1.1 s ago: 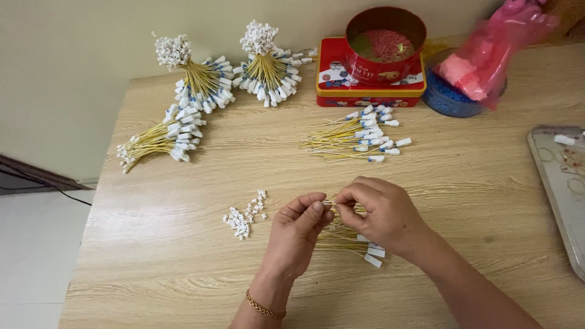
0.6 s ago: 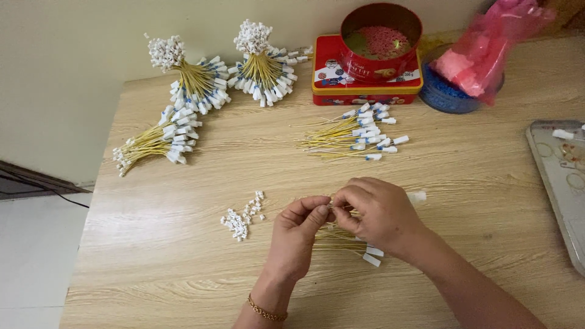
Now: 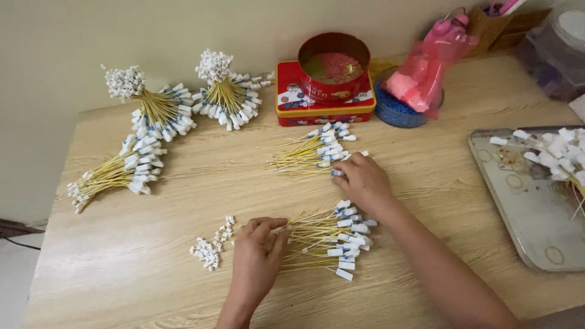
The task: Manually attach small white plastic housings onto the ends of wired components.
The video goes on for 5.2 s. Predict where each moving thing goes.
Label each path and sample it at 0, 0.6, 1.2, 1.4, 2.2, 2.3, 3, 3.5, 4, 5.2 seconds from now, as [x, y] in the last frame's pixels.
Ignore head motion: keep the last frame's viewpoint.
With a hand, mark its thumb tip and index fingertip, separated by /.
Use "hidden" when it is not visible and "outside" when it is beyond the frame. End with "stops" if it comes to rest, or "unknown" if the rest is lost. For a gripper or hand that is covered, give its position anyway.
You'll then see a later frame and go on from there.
yellow wire with white and blue connector: [316, 174] [309, 211] [289, 223] [289, 223] [288, 230] [293, 228] [296, 220] stops
left hand: [285, 234]/[283, 224] [308, 217]/[308, 213] [286, 226]/[286, 225] [285, 229]/[289, 223] [286, 236]/[285, 236] [283, 242]/[276, 225] [236, 239]/[232, 240] [284, 225]/[288, 220] [283, 227]/[288, 219] [287, 232]/[290, 228]
right hand: [334, 179]/[336, 170] [323, 214]/[322, 200] [295, 224]/[295, 218] [296, 222]/[297, 220] [300, 234]/[300, 229] [303, 232]/[303, 229] [301, 221]/[301, 224] [300, 221]/[303, 224] [303, 224]/[304, 226] [305, 218]/[312, 216]

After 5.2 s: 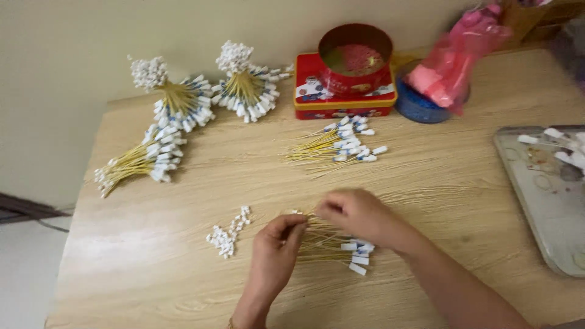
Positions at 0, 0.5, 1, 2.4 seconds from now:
yellow wire with white and blue connector: [315, 214] [328, 187] stops
yellow wire with white and blue connector: hidden [343, 156] [351, 160] [320, 219]
right hand: [321, 211]/[327, 210] [370, 160]/[370, 152] [375, 170]/[378, 158] [323, 224]/[317, 213]

